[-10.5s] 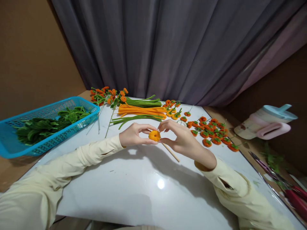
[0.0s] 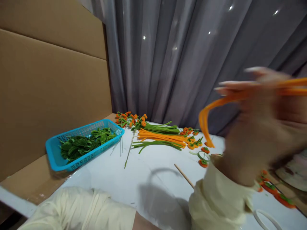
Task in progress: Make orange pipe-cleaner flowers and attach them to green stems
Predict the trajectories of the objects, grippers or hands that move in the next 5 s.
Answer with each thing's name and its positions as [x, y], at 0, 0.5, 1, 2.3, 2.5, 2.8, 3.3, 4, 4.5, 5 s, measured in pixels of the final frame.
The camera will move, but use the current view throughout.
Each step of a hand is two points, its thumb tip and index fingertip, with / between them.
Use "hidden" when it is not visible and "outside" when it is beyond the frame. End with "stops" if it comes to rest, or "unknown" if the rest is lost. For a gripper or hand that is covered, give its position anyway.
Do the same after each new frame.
orange pipe cleaner: [240, 96] [210, 219] outside outside outside outside outside outside outside outside
orange pipe cleaner: [237, 93] [200, 197] [190, 219] [98, 173] [123, 172] [123, 174] stops
right hand: [218, 111]/[204, 111] [195, 158]/[191, 161] [172, 170]/[170, 173] [175, 176]/[176, 183] [172, 183]/[169, 192] [173, 180]/[171, 190] [171, 182]/[171, 193] [172, 182]/[172, 190] stops

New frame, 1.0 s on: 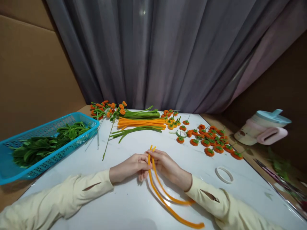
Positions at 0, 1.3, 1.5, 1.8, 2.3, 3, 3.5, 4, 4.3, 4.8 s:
orange pipe cleaner: [166, 206] [178, 208] [178, 210] [180, 210] [178, 212] [176, 211] [176, 213] [175, 213] [175, 214] [172, 210]
orange pipe cleaner: [163, 190] [61, 174] [96, 165] [95, 167] [95, 167] [95, 167] [97, 167] stops
left hand: [155, 166]/[150, 169] [145, 155]/[141, 158] [148, 155]/[145, 161] [148, 156]/[145, 165] [147, 160]/[144, 167] [148, 159]/[145, 165] [148, 161]/[143, 169] [145, 163]/[143, 171] stops
right hand: [148, 152]/[147, 155] [150, 157]/[153, 162] [148, 163]/[146, 172] [149, 160]/[147, 170] [146, 163]/[148, 172] [147, 162]/[149, 170] [148, 163]/[150, 168] [147, 164]/[150, 170] stops

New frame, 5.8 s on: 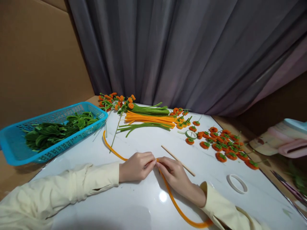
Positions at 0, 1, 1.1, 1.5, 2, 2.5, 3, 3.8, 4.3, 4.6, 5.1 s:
orange pipe cleaner: [118, 155] [118, 154] [118, 154] [118, 154] [118, 155] [118, 155] [118, 155] [118, 152] [119, 152] [118, 151] [123, 147]
left hand: [154, 162]/[151, 168] [156, 160]/[152, 167] [155, 160]/[152, 167] [156, 161]/[153, 167] [156, 161]/[153, 165] [155, 161]/[154, 165] [154, 160]/[154, 165] [153, 160]/[156, 160] [152, 162]/[156, 160] [149, 163]/[155, 160] [143, 163]/[148, 165]
right hand: [158, 163]/[155, 167] [161, 165]/[154, 154] [161, 165]/[154, 155] [161, 166]/[153, 155] [159, 163]/[154, 159] [157, 162]/[162, 172] [157, 162]/[160, 170] [156, 163]/[160, 169] [157, 160]/[162, 169] [157, 161]/[160, 169] [155, 165]/[157, 173]

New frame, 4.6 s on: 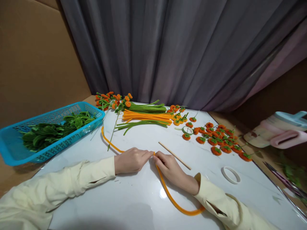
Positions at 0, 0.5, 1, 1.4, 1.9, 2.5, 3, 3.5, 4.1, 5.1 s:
orange pipe cleaner: [116, 148] [121, 144] [119, 144] [121, 146] [121, 143] [122, 144] [123, 144] [123, 144] [123, 143] [108, 148]
left hand: [147, 158]/[153, 156] [141, 158]/[146, 161] [138, 161]/[142, 165] [142, 165]/[143, 171] [146, 162]/[148, 166] [147, 165]/[146, 166] [146, 164]/[144, 167] [145, 165]/[144, 167] stops
right hand: [154, 156]/[158, 164] [153, 160]/[155, 168] [151, 164]/[153, 170] [151, 169]/[152, 170] [152, 166]/[155, 171] [152, 167]/[155, 171] [152, 168]/[156, 172] [152, 170]/[157, 176] [151, 169]/[156, 173] [154, 167]/[159, 174]

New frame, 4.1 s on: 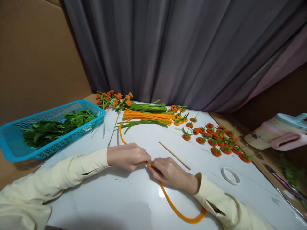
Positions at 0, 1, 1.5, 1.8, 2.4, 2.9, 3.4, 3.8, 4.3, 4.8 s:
orange pipe cleaner: [173, 206] [174, 206] [172, 209] [173, 213] [174, 207] [177, 206] [180, 206] [179, 206] [180, 205] [180, 202]
orange pipe cleaner: [124, 142] [108, 146] [124, 143] [124, 145] [121, 139] [127, 140] [123, 141] [131, 139] [128, 143] [129, 141]
left hand: [145, 163]/[145, 167] [145, 164]/[143, 168] [144, 166]/[144, 168] [146, 170]/[143, 173] [141, 162]/[142, 166] [147, 161]/[144, 166] [146, 166]/[138, 170] [150, 169]/[150, 167] [148, 162]/[155, 167] [149, 160]/[153, 164]
right hand: [151, 168]/[155, 172] [153, 166]/[158, 174] [151, 168]/[158, 176] [151, 172]/[156, 181] [152, 174]/[160, 179] [151, 174]/[159, 181] [153, 177]/[157, 185] [153, 175]/[157, 184] [154, 175]/[157, 185] [153, 172]/[159, 182]

